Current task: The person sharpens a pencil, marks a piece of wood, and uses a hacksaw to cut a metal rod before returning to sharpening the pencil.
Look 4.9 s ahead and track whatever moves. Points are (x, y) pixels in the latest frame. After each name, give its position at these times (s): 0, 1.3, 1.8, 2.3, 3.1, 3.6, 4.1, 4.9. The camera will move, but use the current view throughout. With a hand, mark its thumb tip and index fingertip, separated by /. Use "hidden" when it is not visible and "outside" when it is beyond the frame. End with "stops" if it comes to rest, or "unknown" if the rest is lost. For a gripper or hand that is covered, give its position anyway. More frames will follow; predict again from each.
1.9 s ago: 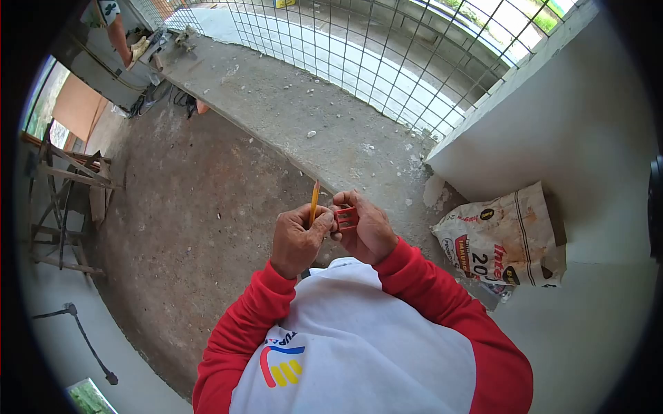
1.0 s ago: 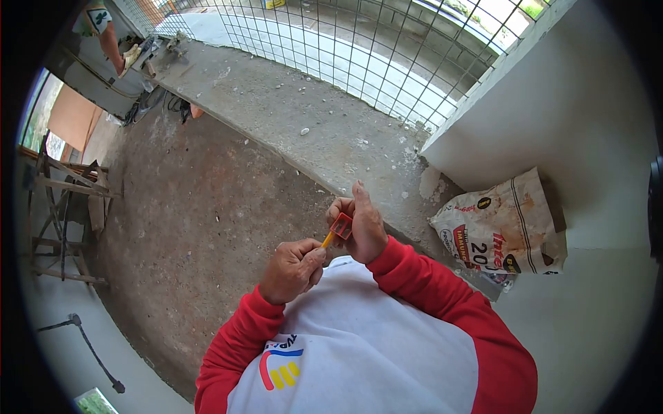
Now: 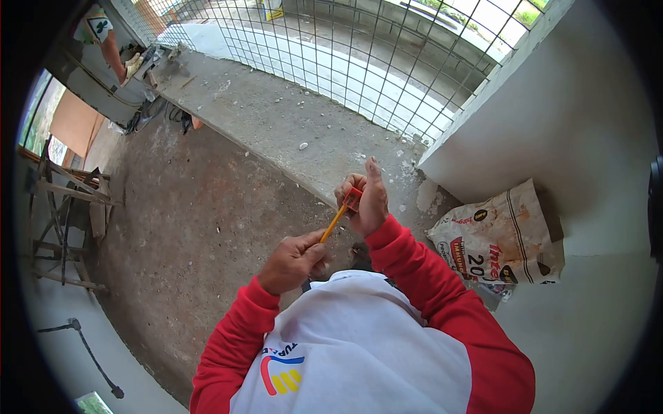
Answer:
yellow pencil: (330, 228) (328, 210) (324, 205) (325, 198) (330, 207) (330, 202) (318, 203) (328, 240)
red pencil sharpener: (353, 199) (345, 189) (345, 183) (344, 180) (345, 185) (348, 181) (379, 165) hidden
left hand: (322, 244)/(329, 245) (319, 223)/(322, 228) (319, 218)/(317, 217) (320, 208)/(317, 210) (323, 214)/(327, 223) (328, 210)/(328, 208) (317, 213)/(314, 214) (327, 231)/(337, 244)
right hand: (374, 159)/(351, 194) (359, 152)/(343, 182) (361, 151)/(343, 177) (361, 151)/(341, 175) (358, 149)/(342, 181) (366, 149)/(350, 174) (396, 144)/(377, 159) (333, 211)/(331, 201)

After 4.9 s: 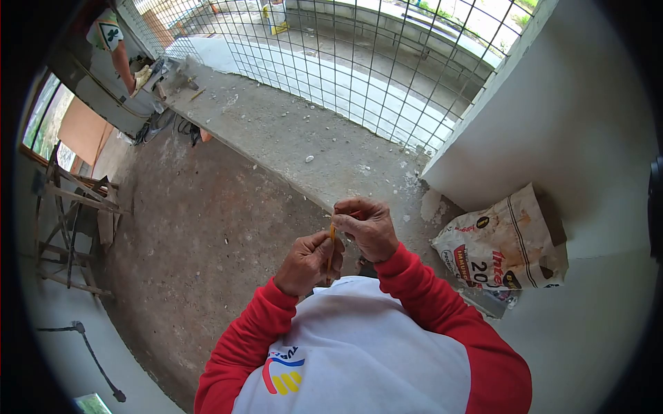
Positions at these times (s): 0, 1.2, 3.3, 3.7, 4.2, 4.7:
yellow pencil: (331, 246) (313, 227) hidden (113, 199) hidden hidden
left hand: (330, 237)/(340, 250) (319, 234)/(319, 244) (150, 247)/(153, 246) (112, 201)/(115, 196) (113, 188)/(115, 183) (97, 159)/(99, 159)
right hand: (336, 219)/(334, 209) (386, 226)/(385, 217) (156, 163)/(158, 162) (152, 144)/(155, 143) (133, 124)/(136, 123) (104, 124)/(105, 125)

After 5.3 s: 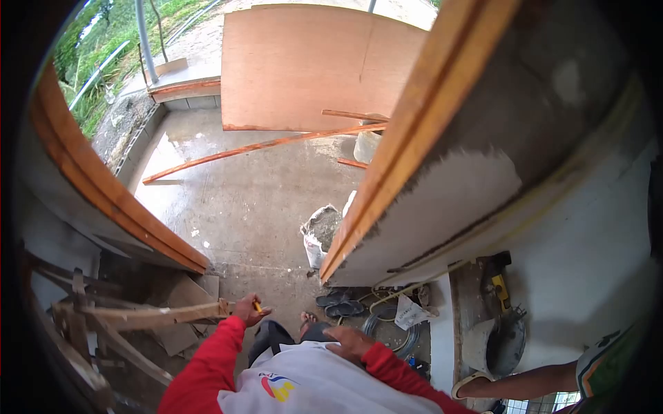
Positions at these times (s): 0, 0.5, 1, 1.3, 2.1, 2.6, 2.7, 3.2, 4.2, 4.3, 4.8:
yellow pencil: (257, 306) hidden hidden hidden (357, 98) (357, 114) (356, 114) (364, 99) (406, 108) (404, 109) (400, 110)
short wooden strip: (354, 115) (354, 115) (354, 115) (354, 115) (391, 109) (382, 128) (382, 129) (386, 114) (412, 123) (409, 124) (405, 124)
left hand: (267, 311)/(256, 305) (200, 237)/(198, 242) (224, 152)/(221, 156) (261, 139)/(256, 142) (358, 102)/(357, 100) (358, 119)/(358, 115) (358, 119)/(357, 115) (365, 104)/(366, 101) (412, 107)/(409, 112) (410, 110)/(408, 112) (405, 111)/(404, 113)
right hand: (327, 347)/(324, 334) (250, 206)/(252, 205) (284, 151)/(287, 152) (325, 116)/(328, 119) (392, 140)/(393, 146) (415, 125)/(415, 126) (409, 117)/(410, 117) (396, 115)/(394, 114) (415, 118)/(417, 124) stops

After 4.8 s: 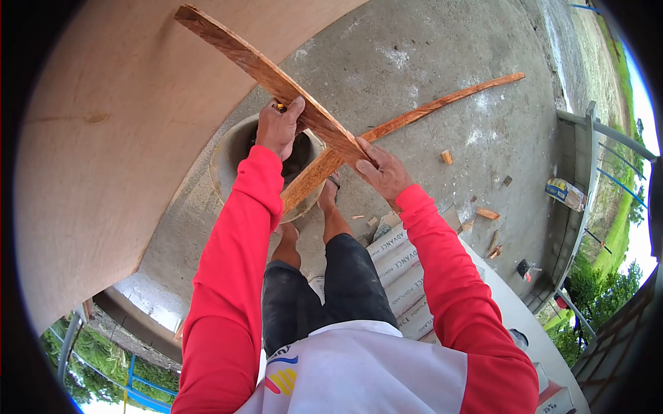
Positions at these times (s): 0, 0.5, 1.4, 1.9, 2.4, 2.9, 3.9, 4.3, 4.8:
yellow pencil: (280, 107) hidden hidden hidden (275, 170) (301, 145) hidden hidden hidden
short wooden strip: (334, 135) (345, 131) (341, 137) (342, 135) (344, 145) (337, 140) stops
left hand: (303, 97)/(302, 98) (302, 100)/(297, 100) (301, 99)/(299, 97) (284, 108)/(288, 114) (264, 177)/(272, 166) (293, 144)/(296, 143) (311, 139)/(310, 140) (311, 132)/(314, 126) (308, 137)/(316, 134)

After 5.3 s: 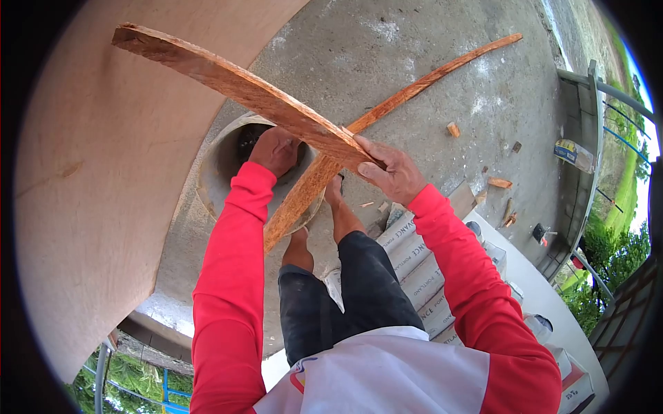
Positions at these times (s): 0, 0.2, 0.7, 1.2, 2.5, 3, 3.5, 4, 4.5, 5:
yellow pencil: hidden hidden hidden (338, 236) hidden hidden (345, 177) (252, 223) (243, 236) (242, 246)
short wooden strip: (331, 140) (332, 140) (332, 141) (336, 136) (342, 135) (342, 136) (341, 136) (321, 142) (318, 206) (314, 213)
left hand: (296, 139)/(304, 134) (291, 138)/(299, 133) (294, 136)/(301, 132) (329, 241)/(332, 232) (354, 161)/(357, 157) (349, 167)/(352, 163) (340, 185)/(346, 180) (266, 229)/(266, 223) (244, 223)/(258, 192) (235, 241)/(250, 203)
right hand: (363, 168)/(359, 137) (363, 168)/(358, 138) (363, 167)/(358, 137) (360, 168)/(355, 140) (360, 165)/(355, 138) (360, 166)/(354, 138) (360, 166)/(354, 138) (352, 189)/(374, 175) (361, 218)/(370, 200) (364, 217)/(368, 202)

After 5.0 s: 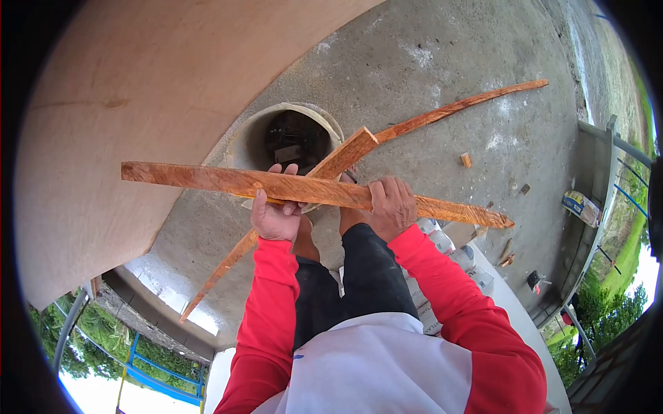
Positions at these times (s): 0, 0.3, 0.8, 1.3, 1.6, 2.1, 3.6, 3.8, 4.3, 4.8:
yellow pencil: (261, 199) (257, 199) (262, 197) (255, 190) (240, 194) (235, 204) outside outside outside hidden
short wooden strip: (326, 193) (328, 193) (316, 171) (307, 181) (315, 182) (292, 182) (292, 182) (292, 182) (292, 182) hidden
left hand: (258, 191)/(277, 167) (260, 192)/(279, 167) (259, 204)/(271, 208) (255, 197)/(265, 201) (246, 202)/(250, 199) (236, 219)/(239, 211) outside outside outside outside/(260, 411)
right hand: (368, 201)/(374, 188) (372, 201)/(377, 191) (364, 204)/(368, 187) (347, 208)/(348, 192) (336, 201)/(345, 185) (275, 203)/(271, 183) outside outside outside outside

